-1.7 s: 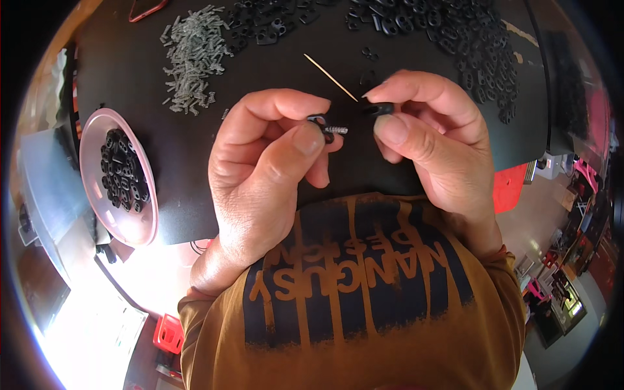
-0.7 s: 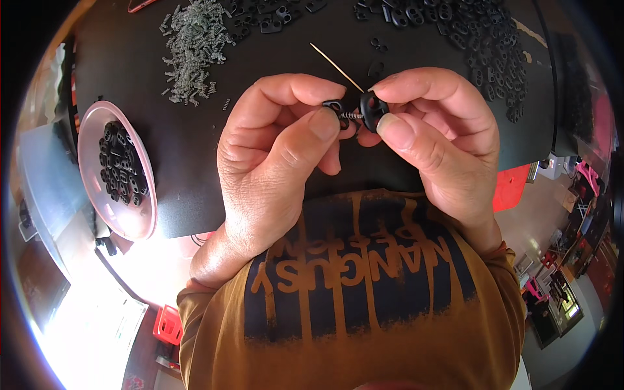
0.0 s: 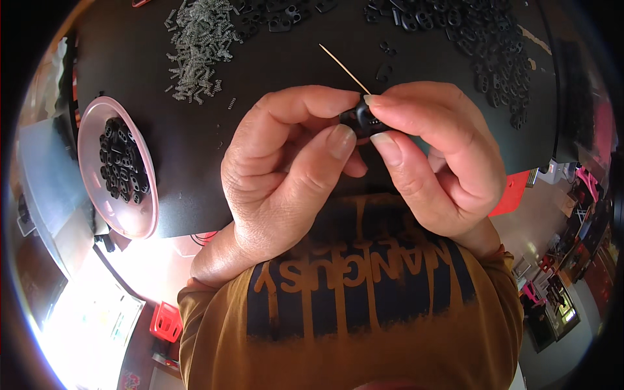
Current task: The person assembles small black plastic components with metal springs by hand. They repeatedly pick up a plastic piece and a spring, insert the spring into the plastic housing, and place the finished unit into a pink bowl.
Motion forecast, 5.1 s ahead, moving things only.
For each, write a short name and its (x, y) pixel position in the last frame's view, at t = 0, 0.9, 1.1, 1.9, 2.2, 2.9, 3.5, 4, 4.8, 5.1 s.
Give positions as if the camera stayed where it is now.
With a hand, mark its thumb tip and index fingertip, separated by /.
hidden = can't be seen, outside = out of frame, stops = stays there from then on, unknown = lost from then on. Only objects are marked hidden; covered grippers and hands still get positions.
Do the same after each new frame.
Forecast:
black plastic cord-lock plunger: (348, 119) (364, 131) (366, 133) (369, 144) hidden hidden hidden hidden hidden hidden
black oval cord-lock housing: (370, 118) (374, 111) (374, 113) (378, 130) (378, 141) (222, 160) hidden hidden hidden hidden
black plastic cord-lock plunger: hidden hidden hidden hidden hidden hidden hidden hidden (396, 136) (383, 156)
left hand: (340, 136)/(342, 91) (359, 154)/(354, 81) (359, 160)/(357, 86) (365, 172)/(362, 97) (367, 173)/(365, 114) (215, 182)/(204, 146) (126, 163)/(91, 151) (318, 18)/(318, 7) (394, 143)/(386, 109) (371, 168)/(381, 137)
right hand: (394, 139)/(382, 106) (386, 147)/(369, 87) (388, 149)/(363, 86) (402, 163)/(365, 101) (382, 154)/(369, 111) (375, 152)/(357, 117) (383, 167)/(373, 151) (381, 185)/(373, 170) (422, 154)/(408, 128) (394, 170)/(397, 156)

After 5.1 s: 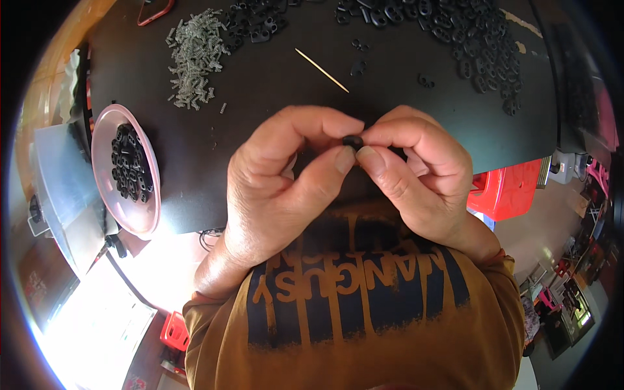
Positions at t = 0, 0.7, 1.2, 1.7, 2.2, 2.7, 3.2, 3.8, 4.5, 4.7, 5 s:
black plastic cord-lock plunger: (352, 143) (315, 157) (291, 153) (266, 150) (240, 147) (254, 146) (261, 144) (256, 141) (259, 147) (269, 143) (275, 140)
small metal spring: (222, 108) (222, 108) (222, 108) (224, 119) (228, 136) (241, 153) (249, 150) (256, 145) (271, 147) (281, 144) (286, 140)
left hand: (344, 158)/(349, 126) (315, 168)/(315, 147) (301, 204)/(303, 193) (300, 205)/(301, 195) (234, 153)/(237, 135) (246, 155)/(248, 134) (253, 157)/(252, 136) (249, 154)/(251, 127) (253, 152)/(254, 133) (262, 147)/(263, 128) (267, 142)/(270, 125)
right hand: (364, 157)/(364, 141) (379, 107)/(376, 95) (272, 110)/(258, 96) (245, 104)/(242, 98) (262, 132)/(248, 116) (273, 150)/(258, 127) (289, 151)/(262, 139) (273, 162)/(259, 134) (346, 139)/(352, 123) (446, 68)/(454, 65) (447, 42)/(451, 33)

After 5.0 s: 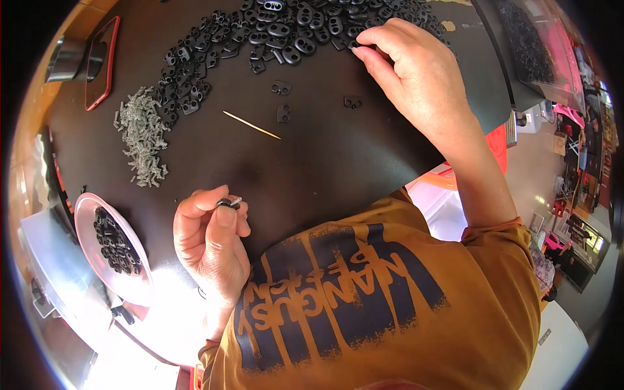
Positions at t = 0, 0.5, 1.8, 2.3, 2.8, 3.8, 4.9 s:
black plastic cord-lock plunger: (227, 204) (230, 207) (241, 189) (249, 187) (247, 201) hidden hidden
black oval cord-lock housing: (355, 45) (352, 51) (257, 176) (249, 178) (245, 184) (215, 227) hidden
left hand: (221, 207)/(220, 192) (228, 213)/(221, 194) (236, 200)/(234, 175) (250, 208)/(230, 154) (252, 227)/(227, 164) (210, 243)/(195, 225) (229, 243)/(219, 231)
right hand: (366, 52)/(368, 42) (360, 51)/(363, 39) (274, 189)/(247, 155) (274, 191)/(235, 159) (267, 211)/(222, 158) (477, 176)/(477, 139) unknown

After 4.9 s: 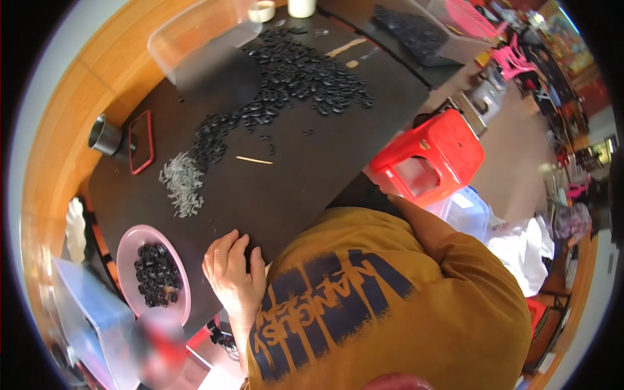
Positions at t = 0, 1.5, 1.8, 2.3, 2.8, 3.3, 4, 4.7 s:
left hand: (252, 253)/(243, 240) (257, 264)/(250, 248) (253, 262)/(248, 249) (244, 258)/(241, 246) (225, 248)/(223, 242) (232, 241)/(228, 234) (304, 132)/(296, 127) (274, 245)/(266, 229)

